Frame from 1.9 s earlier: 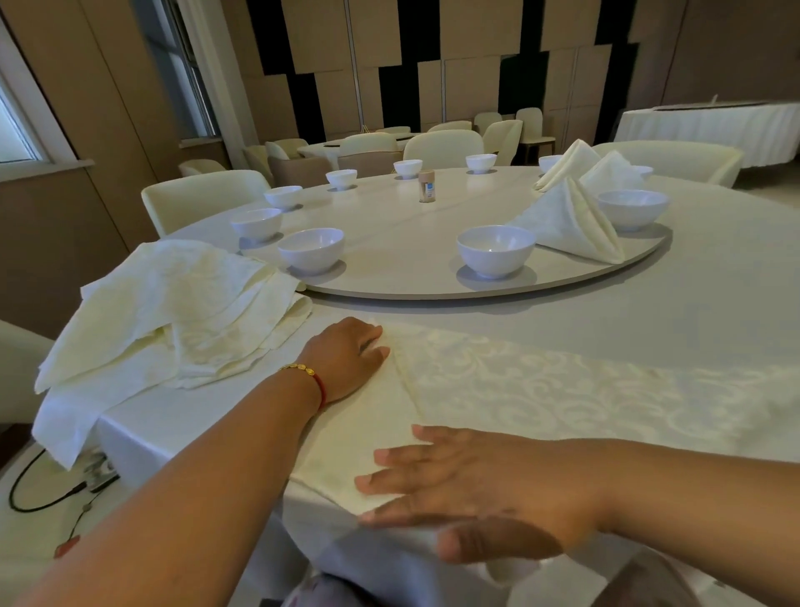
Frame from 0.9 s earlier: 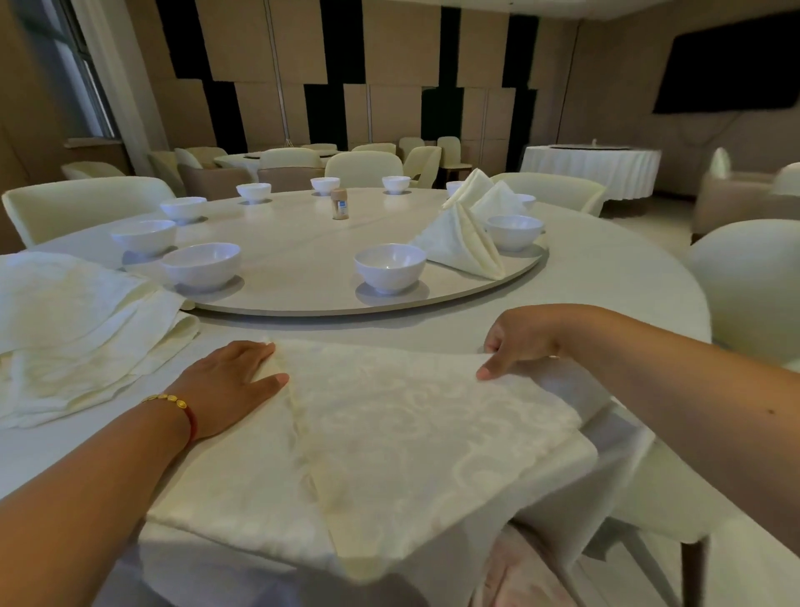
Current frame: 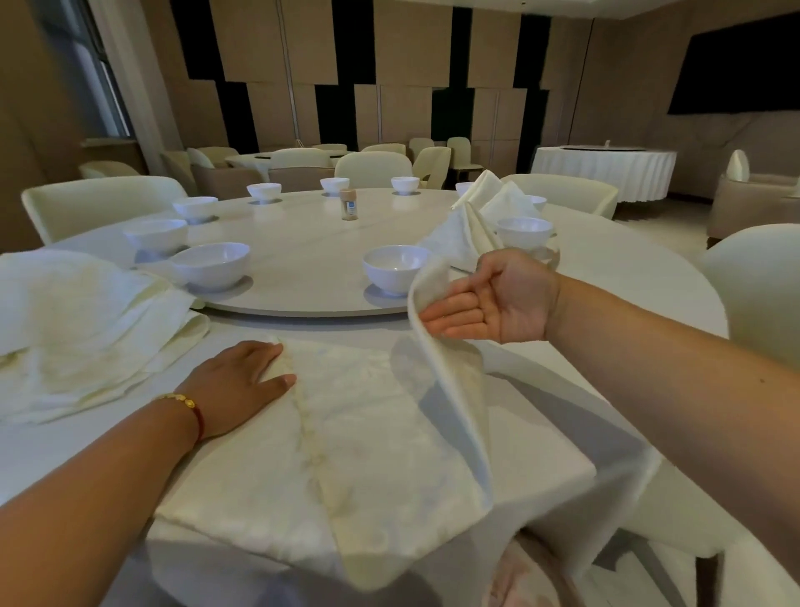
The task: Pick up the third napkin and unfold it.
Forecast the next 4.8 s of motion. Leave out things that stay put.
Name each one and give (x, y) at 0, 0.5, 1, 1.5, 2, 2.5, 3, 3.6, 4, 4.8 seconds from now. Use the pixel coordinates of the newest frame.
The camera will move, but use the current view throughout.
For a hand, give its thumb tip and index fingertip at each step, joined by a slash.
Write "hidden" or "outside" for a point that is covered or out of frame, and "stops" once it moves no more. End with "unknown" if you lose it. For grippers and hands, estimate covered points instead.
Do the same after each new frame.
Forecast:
cream patterned cloth napkin: (356, 444) (324, 447) (327, 450) (321, 441) (314, 425) (305, 173) (347, 459) (348, 444) (351, 444) (357, 450)
left hand: (293, 369)/(283, 339) (272, 368)/(280, 341) (268, 370)/(282, 343) (262, 375)/(223, 377) (259, 360)/(227, 366) (244, 88)/(204, 109) (311, 440)/(250, 450) (306, 420)/(254, 415) (311, 417)/(290, 410) (333, 407)/(354, 389)
right hand: (466, 291)/(429, 311) (319, 353)/(327, 348) (312, 355)/(318, 358) (322, 359)/(336, 364) (318, 336)/(337, 335) (338, 79)/(363, 94) (385, 417)/(434, 414) (386, 393)/(406, 403) (380, 399)/(395, 397) (375, 393)/(339, 386)

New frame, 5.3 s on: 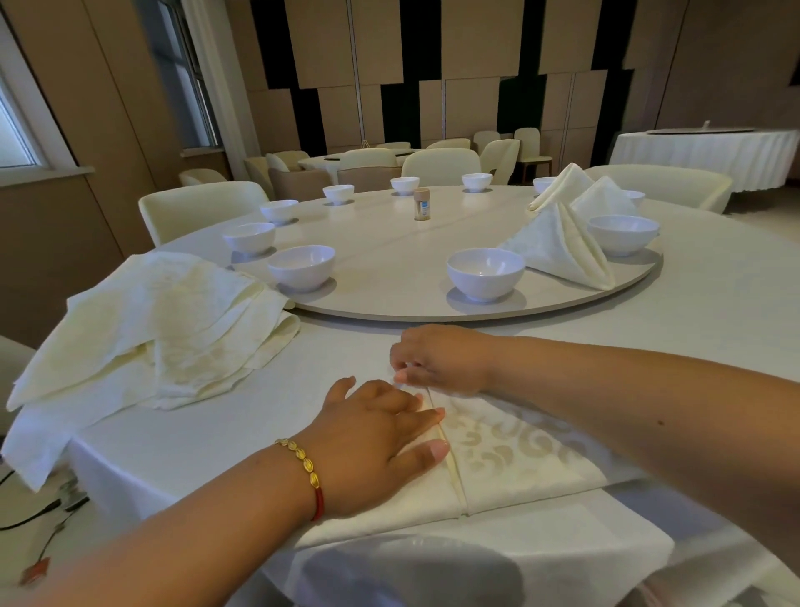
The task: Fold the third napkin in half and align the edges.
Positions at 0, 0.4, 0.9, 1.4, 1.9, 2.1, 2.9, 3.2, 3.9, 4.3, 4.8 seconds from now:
cream patterned cloth napkin: (452, 466) (445, 464) (442, 449) (452, 455) (449, 476) (448, 474) (437, 472) (443, 478) (442, 469) (426, 392) (411, 394)
left hand: (441, 442)/(448, 405) (436, 428)/(448, 406) (448, 411)/(439, 387) (473, 452)/(447, 387) (476, 453)/(455, 386) (477, 454)/(454, 384) (401, 399)/(386, 360) (419, 478)/(443, 425) (432, 495)/(439, 470) (389, 384)/(383, 418) (362, 375)/(361, 401)
right hand: (394, 374)/(400, 373) (401, 373)/(420, 372) (449, 352)/(466, 369) (498, 362)/(516, 390) (436, 421)/(418, 379) (446, 430)/(429, 378) (451, 446)/(425, 382) (444, 443)/(427, 385) (444, 431)/(431, 385) (467, 415)/(459, 404) (440, 363)/(467, 383)

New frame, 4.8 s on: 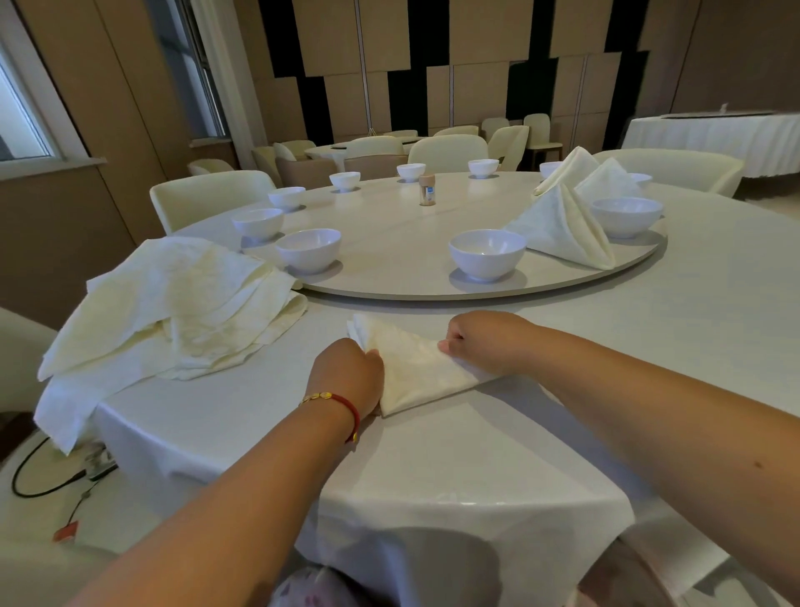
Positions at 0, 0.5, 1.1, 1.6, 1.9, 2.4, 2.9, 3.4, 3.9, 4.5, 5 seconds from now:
cream patterned cloth napkin: (412, 365) (412, 366) (411, 368) (404, 368) (401, 369) (409, 367) (397, 368) (402, 369) (397, 362) (411, 313) (441, 242)
left hand: (366, 348)/(365, 372) (358, 352)/(349, 344) (412, 370)/(384, 327) (422, 389)/(386, 330) (412, 397)/(385, 332) (416, 397)/(385, 332) (405, 383)/(384, 332) (364, 338)/(359, 311) (395, 418)/(399, 394) (376, 252)/(385, 276) (378, 275)/(374, 277)
right hand: (440, 337)/(466, 355) (429, 332)/(455, 351) (425, 333)/(443, 349) (392, 339)/(381, 303) (391, 381)/(388, 342) (443, 389)/(428, 342) (408, 397)/(394, 347) (414, 414)/(388, 363) (412, 415)/(389, 363) (415, 298)/(440, 318) (446, 207)/(460, 230)

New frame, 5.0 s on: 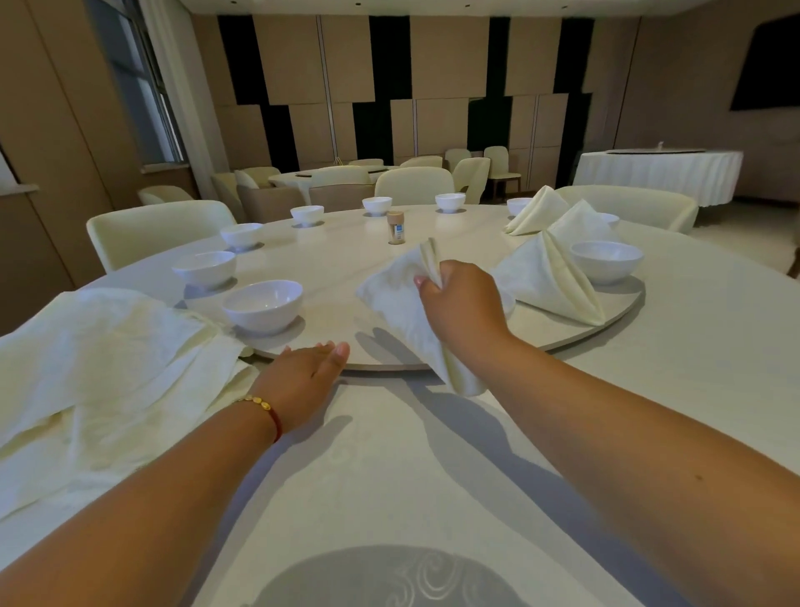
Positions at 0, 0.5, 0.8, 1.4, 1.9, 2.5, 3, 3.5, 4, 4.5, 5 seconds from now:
cream patterned cloth napkin: (419, 313) (400, 307) (403, 308) (410, 301) (408, 305) (560, 272) stops
left hand: (344, 347)/(339, 343) (383, 355)/(382, 373) (387, 321)/(378, 366) (399, 283)/(417, 289) (387, 305)/(387, 316) (408, 350)/(408, 352) (333, 335)/(336, 364) (368, 354)/(373, 353) (374, 360)/(374, 347) (203, 380)/(207, 386) (103, 396)/(70, 382)
right hand: (421, 269)/(440, 297) (404, 268)/(406, 280) (403, 273)/(408, 287) (411, 315)/(416, 300) (424, 311)/(430, 296) (430, 322)/(430, 310) (418, 346)/(417, 351) (396, 364)/(394, 342) (408, 385)/(401, 348) (407, 397)/(405, 348) (404, 398)/(404, 350)

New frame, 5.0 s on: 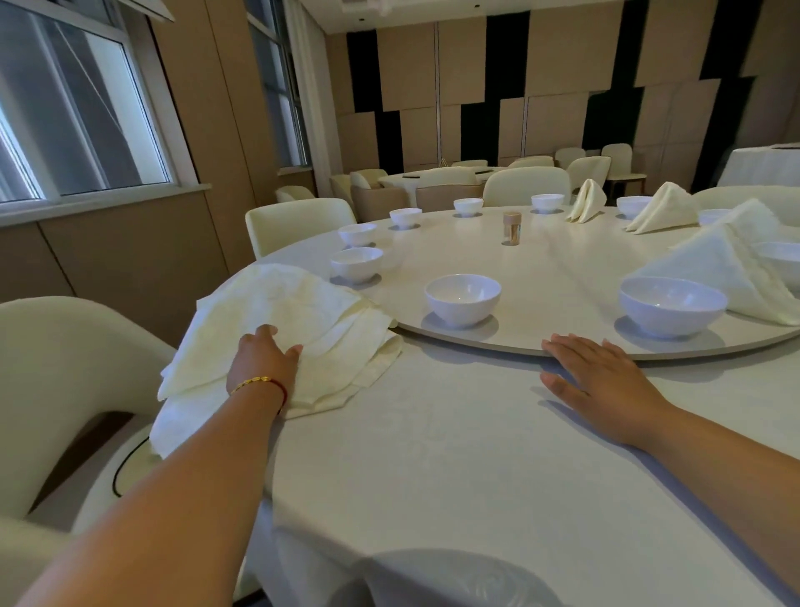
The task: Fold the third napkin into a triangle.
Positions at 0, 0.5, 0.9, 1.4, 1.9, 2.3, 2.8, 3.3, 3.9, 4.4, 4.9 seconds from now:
cream patterned cloth napkin: (266, 332) (263, 334) (265, 330) (364, 406) (438, 444) (456, 446) (453, 430) (450, 412) (450, 328) (447, 363) (431, 349)
left hand: (295, 342)/(272, 329) (283, 346)/(267, 357) (294, 337)/(287, 352) (540, 399)/(532, 423) (571, 447)/(571, 455) (512, 599)/(515, 529) (499, 530)/(473, 509) (408, 459)/(391, 467) (399, 245)/(399, 254) (455, 338)/(454, 338) (474, 417)/(471, 419)
right hand: (555, 374)/(541, 337) (550, 372)/(544, 339) (548, 370)/(544, 340) (639, 305)/(604, 311) (590, 447)/(597, 458) outside/(628, 533) (681, 549)/(684, 470) (654, 454)/(706, 481) (563, 216)/(566, 231) (474, 398)/(495, 382) (492, 455)/(504, 444)

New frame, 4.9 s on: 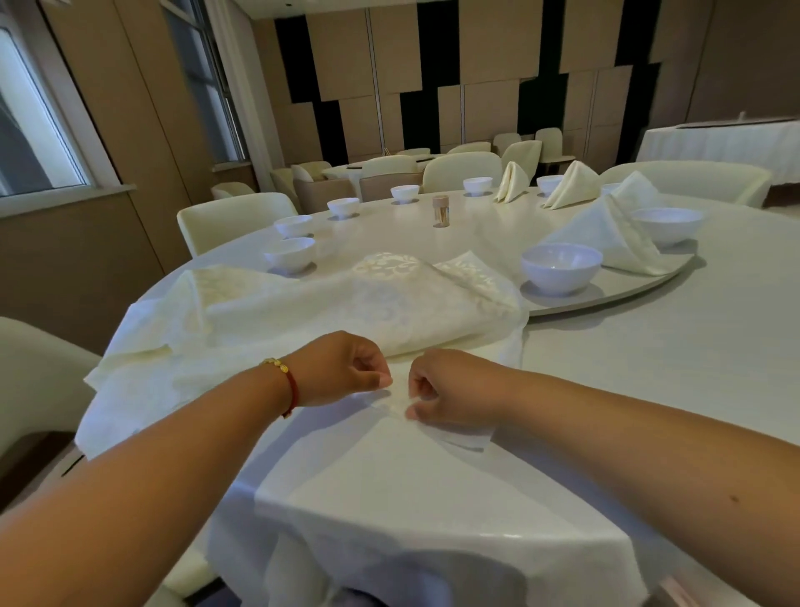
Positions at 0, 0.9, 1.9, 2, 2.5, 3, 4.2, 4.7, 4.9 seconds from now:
cream patterned cloth napkin: (362, 328) (362, 331) (411, 330) (411, 329) (422, 376) (436, 399) (426, 390) (468, 401) (491, 460)
left hand: (388, 378)/(387, 380) (379, 368)/(375, 388) (371, 372)/(378, 370) (358, 369)/(363, 369) (358, 375)/(367, 381) (392, 499)/(393, 473) (397, 483)/(394, 481) (360, 498)/(348, 474) (383, 529)/(359, 500)
right hand: (405, 408)/(417, 398) (409, 404)/(413, 404) (405, 414)/(409, 392) (402, 401)/(411, 392) (544, 410)/(546, 410) outside/(391, 531) (439, 558)/(416, 504) (502, 385)/(535, 425) (574, 409)/(616, 443)

